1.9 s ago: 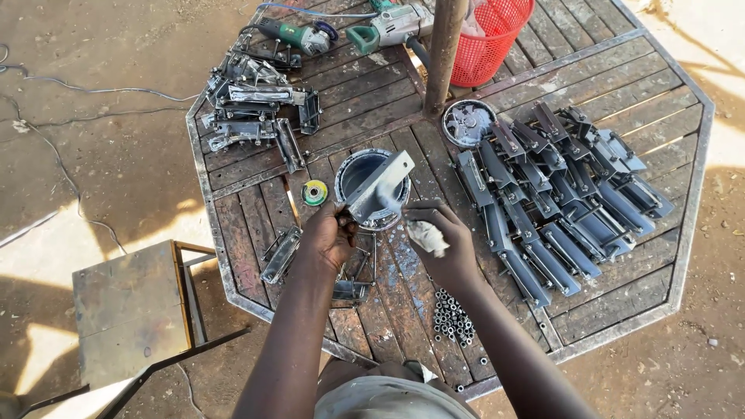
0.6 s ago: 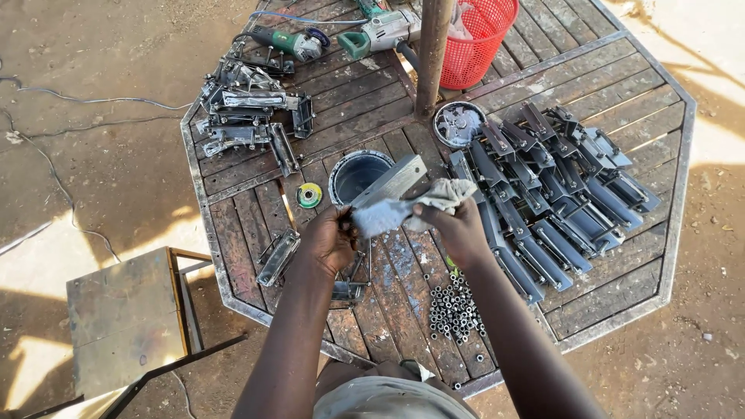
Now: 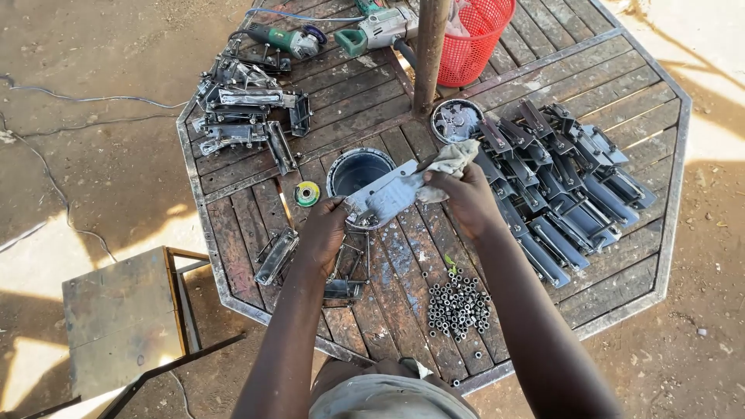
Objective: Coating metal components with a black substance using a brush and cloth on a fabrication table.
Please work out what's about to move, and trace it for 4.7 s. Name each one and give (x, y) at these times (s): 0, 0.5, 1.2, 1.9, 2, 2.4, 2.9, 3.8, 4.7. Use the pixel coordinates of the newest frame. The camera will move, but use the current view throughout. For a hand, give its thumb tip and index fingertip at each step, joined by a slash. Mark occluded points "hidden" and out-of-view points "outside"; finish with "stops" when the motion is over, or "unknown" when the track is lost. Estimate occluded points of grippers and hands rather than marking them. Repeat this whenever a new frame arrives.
grey metal angle bracket: (382, 191) (376, 193) (374, 196) (375, 196) (374, 194) (388, 194) (381, 214) hidden (300, 225)
paintbrush with cloth around its handle: (426, 180) (422, 175) (450, 166) (451, 175) (487, 160) (449, 191) (480, 182) (385, 221) (403, 181)
left hand: (348, 201)/(356, 202) (344, 198)/(354, 198) (344, 203)/(350, 194) (336, 218)/(334, 224) (333, 214)/(331, 223) (342, 215)/(339, 225) (344, 219)/(350, 214) (367, 222)/(359, 223) (283, 251)/(293, 262)
right hand: (420, 178)/(427, 164) (422, 167)/(428, 151) (448, 155)/(460, 146) (451, 179)/(463, 161) (482, 160)/(495, 148) (441, 193)/(450, 172) (458, 192)/(466, 173) (379, 229)/(387, 220) (389, 179)/(404, 194)

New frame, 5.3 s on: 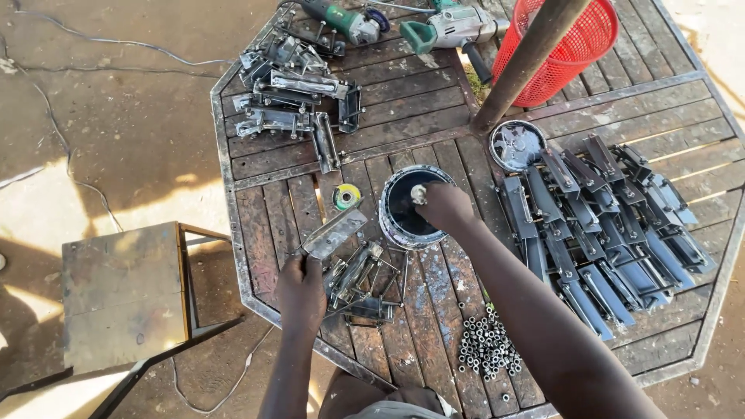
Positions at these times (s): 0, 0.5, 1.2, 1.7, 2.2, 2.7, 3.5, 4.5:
grey metal angle bracket: (334, 234) (390, 206) (416, 207) (413, 206) (414, 207) (412, 203) (425, 211) (418, 208)
paintbrush with cloth around its handle: (419, 196) (490, 197) (474, 198) (501, 194) (505, 199) (521, 204) (474, 209) (531, 234)
left hand: (313, 263)/(322, 272) (361, 225)/(367, 225) (385, 218)/(389, 222) (378, 220)/(385, 223) (374, 222)/(380, 225) (374, 219)/(378, 221) (390, 216)/(396, 218) (376, 216)/(382, 217)
right hand: (419, 207)/(426, 192) (505, 189)/(508, 195) (484, 185)/(484, 186) (512, 183)/(512, 188) (514, 188)/(512, 192) (533, 197)/(528, 197) (481, 195)/(481, 192) (512, 241)/(513, 223)

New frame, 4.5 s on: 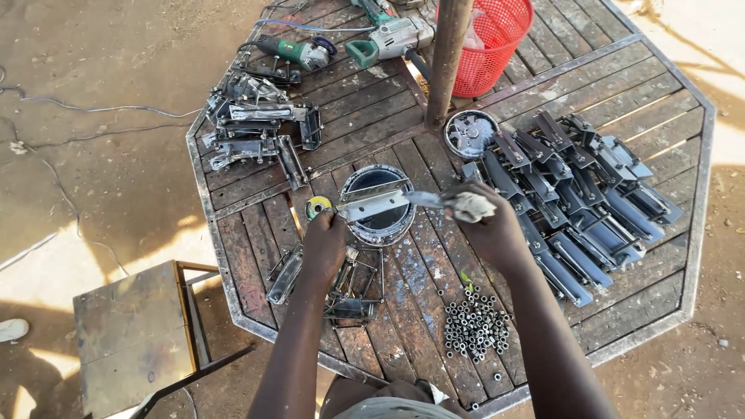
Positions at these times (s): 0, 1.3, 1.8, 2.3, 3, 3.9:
paintbrush with cloth around its handle: (456, 205) (441, 195) (458, 187) (469, 178) (410, 200) (472, 167)
left hand: (333, 218)/(341, 219) (347, 217)/(350, 218) (330, 225)/(340, 225) (334, 224)/(342, 227) (354, 221)/(363, 223) (346, 224)/(352, 231)
right hand: (442, 214)/(439, 198) (434, 201)/(436, 188) (452, 187)/(457, 178) (459, 183)/(466, 167) (394, 200)/(397, 191) (469, 164)/(481, 157)

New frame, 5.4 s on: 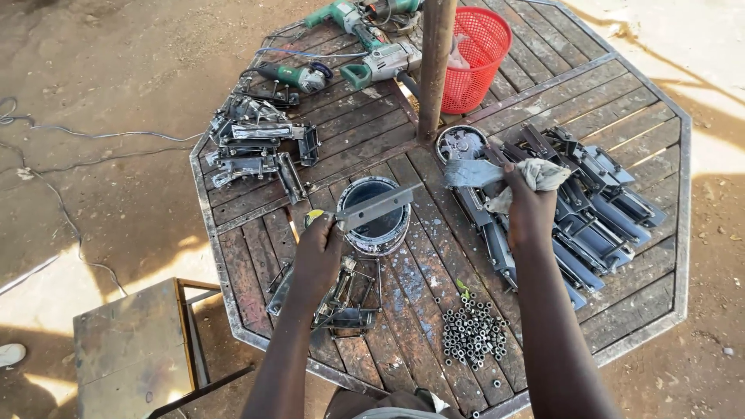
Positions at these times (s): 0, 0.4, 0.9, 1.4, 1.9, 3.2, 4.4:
grey metal angle bracket: (376, 207) (392, 228) (386, 237) (339, 229) (300, 255) (287, 261) (328, 256)
paintbrush with cloth around its handle: (506, 175) (425, 204) (459, 202) (475, 225) (406, 206) (402, 212) (402, 212)
thin bent metal rod: (380, 285) (380, 285) (380, 285) (380, 285) (380, 285) (354, 287) (392, 268)
left hand: (333, 226)/(344, 229) (353, 236)/(358, 238) (341, 251)/(345, 241) (301, 249)/(311, 245) (302, 283)/(304, 282) (294, 302)/(300, 300) (341, 300)/(338, 304)
right hand: (506, 166)/(511, 165) (423, 190)/(428, 188) (465, 189)/(470, 188) (466, 228)/(467, 219) (424, 238)/(400, 206) (365, 290)/(370, 269) (397, 281)/(398, 275)

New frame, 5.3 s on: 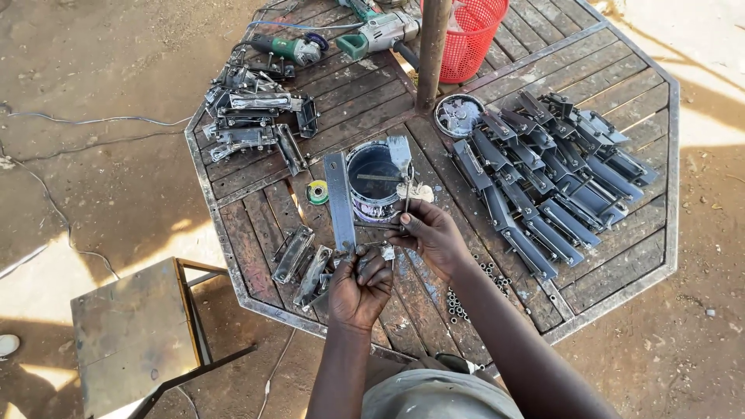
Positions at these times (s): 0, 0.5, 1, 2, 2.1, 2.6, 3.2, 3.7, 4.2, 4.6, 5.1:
grey metal angle bracket: (340, 203) (349, 202) (368, 206) (382, 262) (381, 257) (377, 255) (353, 252) (339, 244) (318, 236) (315, 228) (315, 230)
paintbrush with cloth around its handle: (407, 175) (407, 175) (407, 175) (407, 175) (407, 175) (407, 175) (407, 175) (410, 179) (415, 139) (378, 165) (395, 163)
thin bent metal rod: (407, 196) (407, 196) (403, 202) (395, 237) (395, 240) (392, 243) (388, 246) (393, 258) stops
left hand: (358, 251)/(358, 253) (366, 253)/(363, 255) (379, 257)/(378, 259) (370, 271)/(374, 275) (360, 257)/(368, 268) (378, 266)/(384, 279) (361, 260)/(358, 278) (349, 268)/(310, 262) (324, 263)/(289, 240) (330, 248)/(291, 229) (328, 254)/(291, 239)
right hand: (405, 215)/(398, 207) (406, 214)/(399, 205) (403, 215)/(402, 205) (406, 256)/(413, 252) (408, 260)/(412, 256) (385, 263)/(396, 270) (380, 265)/(383, 266) (413, 183)/(423, 185) (414, 136)/(419, 124) (376, 160)/(383, 150) (401, 153)/(408, 139)

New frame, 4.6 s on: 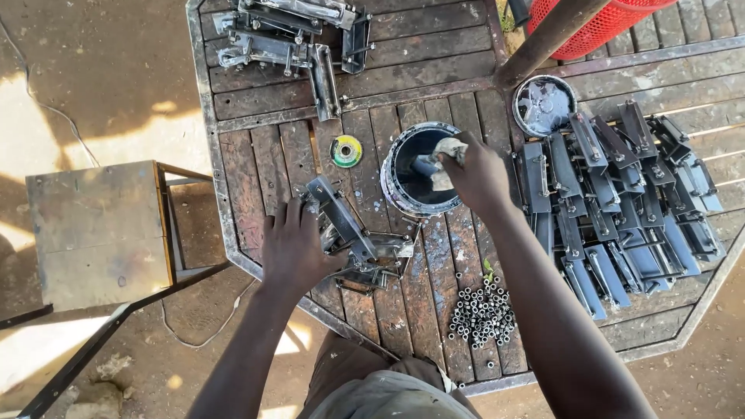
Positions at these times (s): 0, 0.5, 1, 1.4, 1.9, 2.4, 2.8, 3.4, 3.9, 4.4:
grey metal angle bracket: (341, 220) (342, 224) (360, 232) (385, 225) (403, 238) (404, 230) (408, 235) (392, 254) (422, 277) (430, 276)
paintbrush with cloth around its handle: (439, 163) (467, 178) (513, 205) (486, 260) (482, 274) (485, 281) (482, 278) (528, 298) (474, 329) (476, 321)
left hand: (354, 250)/(312, 212) (351, 259)/(311, 227) (378, 274)/(323, 249) (392, 275)/(346, 218) (415, 279)/(372, 228) (408, 274)/(373, 227) (412, 273)/(375, 231) (402, 264)/(363, 226) (410, 256)/(394, 240) (417, 254)/(406, 236)
right hand: (440, 157)/(452, 144) (481, 171)/(496, 153) (536, 196)/(533, 187) (512, 264)/(499, 261) (504, 272)/(497, 274) (515, 279)/(508, 280) (510, 279)/(499, 280) (523, 308)/(525, 303) (474, 339)/(478, 327) (473, 332)/(478, 322)

